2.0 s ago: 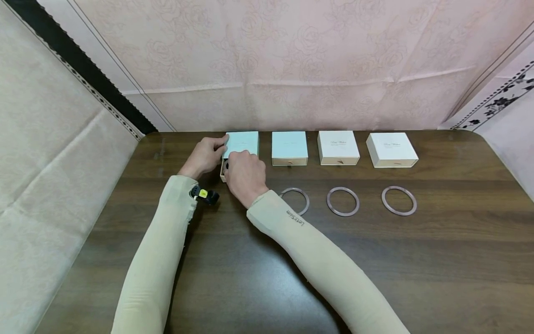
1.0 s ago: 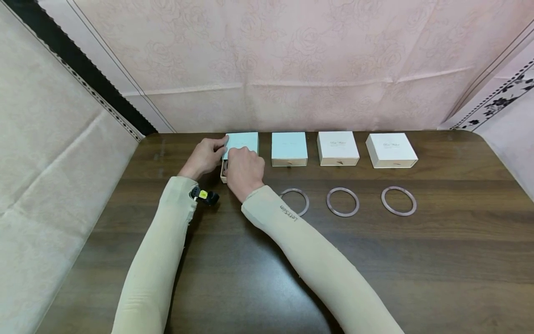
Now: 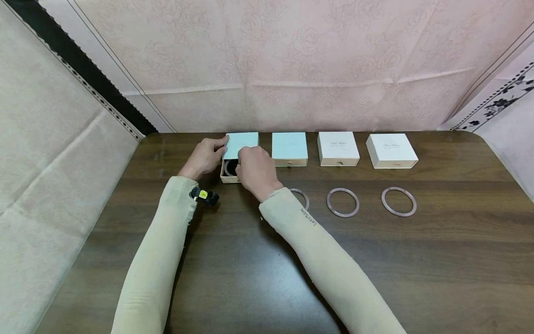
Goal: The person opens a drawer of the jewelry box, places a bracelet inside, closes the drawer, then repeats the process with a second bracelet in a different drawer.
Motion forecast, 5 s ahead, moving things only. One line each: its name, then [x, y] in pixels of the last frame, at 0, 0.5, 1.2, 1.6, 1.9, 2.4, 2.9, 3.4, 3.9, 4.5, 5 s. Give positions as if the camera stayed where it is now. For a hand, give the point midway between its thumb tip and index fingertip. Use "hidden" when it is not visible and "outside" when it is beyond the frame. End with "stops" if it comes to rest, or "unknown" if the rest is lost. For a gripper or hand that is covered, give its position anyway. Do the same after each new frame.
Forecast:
right hand: [239, 169] [239, 172] [236, 185] [239, 184] [239, 184] [238, 183] [240, 181] [240, 178] stops

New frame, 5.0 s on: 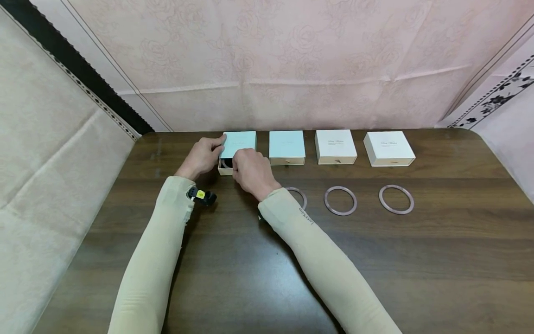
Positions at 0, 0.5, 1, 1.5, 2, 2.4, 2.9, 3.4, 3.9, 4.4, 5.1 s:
right hand: [235, 174] [237, 171] [238, 169] [236, 168] [234, 166] [235, 165] [236, 163] [241, 157] stops

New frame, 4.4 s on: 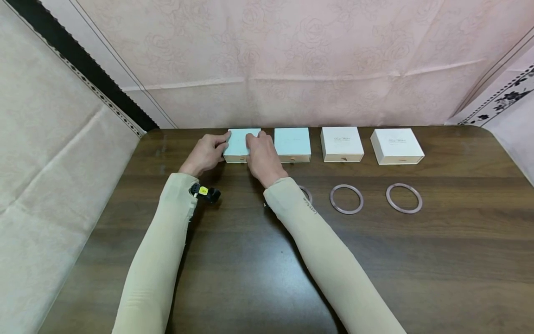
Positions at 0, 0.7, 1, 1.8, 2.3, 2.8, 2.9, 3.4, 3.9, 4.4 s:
left hand: [228, 138] [228, 137] [227, 136] [232, 128] [251, 127] [268, 131] [271, 133] [280, 140] [279, 148] [279, 150]
right hand: [247, 152] [246, 153] [248, 154] [264, 152] [280, 151] [292, 157] [293, 158] [293, 164] stops

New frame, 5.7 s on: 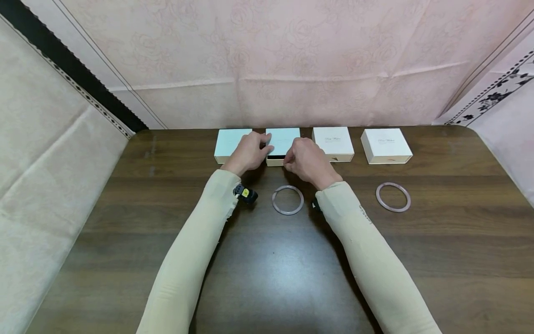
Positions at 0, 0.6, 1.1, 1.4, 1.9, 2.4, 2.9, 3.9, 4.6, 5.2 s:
right hand: [285, 166] [286, 168] [286, 169] [286, 170] [285, 170] [285, 171] [284, 172] [285, 176] stops

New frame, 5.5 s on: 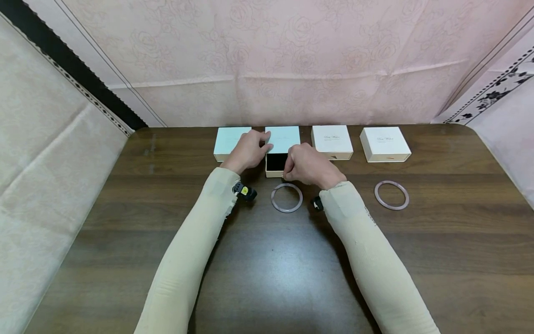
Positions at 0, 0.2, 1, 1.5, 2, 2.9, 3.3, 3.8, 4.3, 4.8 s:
pale lilac bangle bracelet: [286, 198] [286, 198] [286, 198] [286, 198] [286, 198] [286, 200] [287, 201] [287, 196] [287, 189] [287, 182]
right hand: [284, 178] [284, 178] [285, 179] [285, 191] [286, 209] [292, 214] [293, 215] [295, 211] [295, 204] [294, 193]

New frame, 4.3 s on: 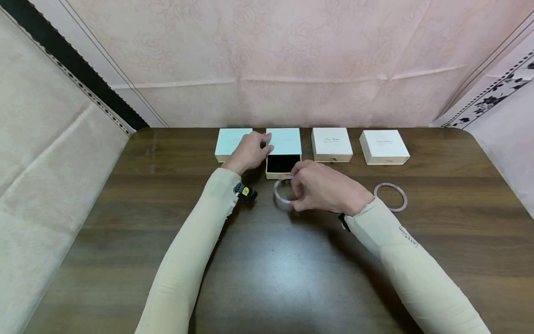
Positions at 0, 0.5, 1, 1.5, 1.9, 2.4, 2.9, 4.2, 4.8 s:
pale lilac bangle bracelet: [288, 190] [288, 183] [287, 177] [285, 172] [284, 168] [282, 166] [282, 166] [277, 164] [277, 163]
right hand: [296, 204] [295, 194] [294, 188] [291, 182] [290, 178] [288, 175] [284, 173] [276, 168] [276, 168]

